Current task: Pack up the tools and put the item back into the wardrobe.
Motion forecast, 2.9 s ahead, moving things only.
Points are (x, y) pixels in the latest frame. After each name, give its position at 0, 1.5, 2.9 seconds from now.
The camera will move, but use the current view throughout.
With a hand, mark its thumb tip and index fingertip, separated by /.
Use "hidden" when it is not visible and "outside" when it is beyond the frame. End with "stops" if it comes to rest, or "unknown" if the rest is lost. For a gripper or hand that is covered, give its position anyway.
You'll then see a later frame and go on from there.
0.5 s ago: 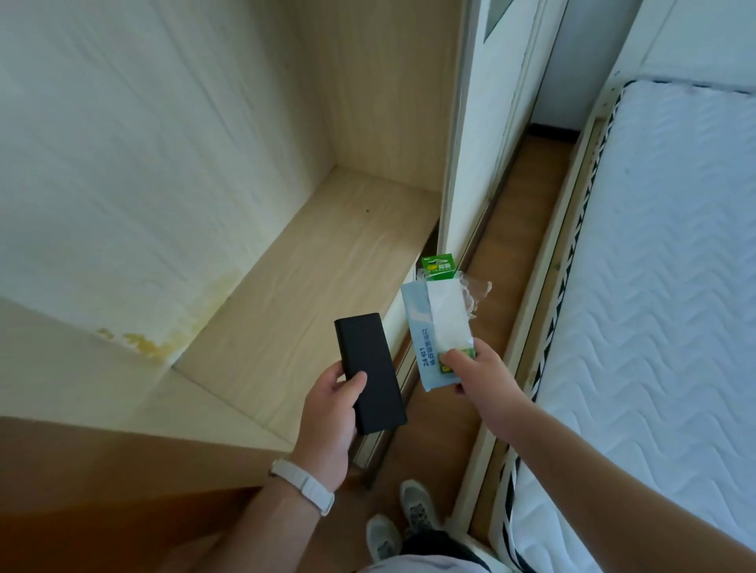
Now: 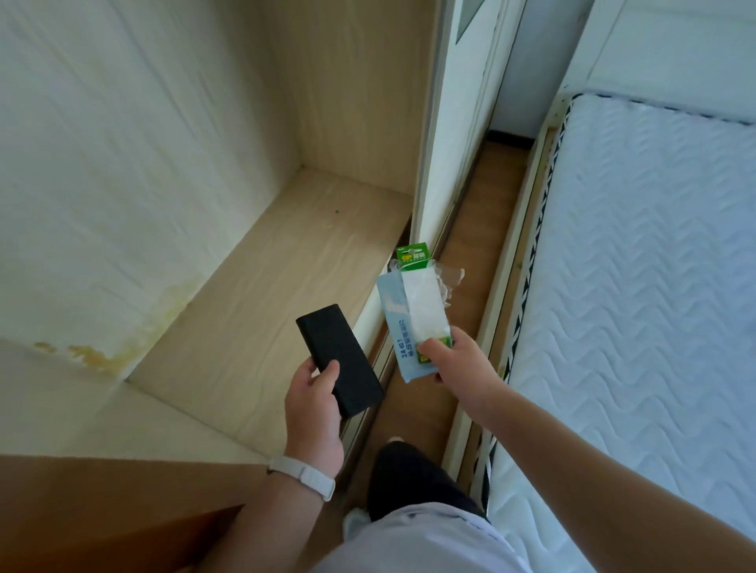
black power bank: (340, 360) (303, 327) (284, 335)
light blue screwdriver set box: (400, 327) (317, 288) (302, 304)
green and white battery pack: (424, 302) (316, 266) (309, 273)
left hand: (335, 360)/(333, 346) (300, 329)/(293, 325) (281, 333)/(278, 344)
right hand: (421, 343)/(421, 337) (332, 285)/(331, 283) (326, 283)/(327, 278)

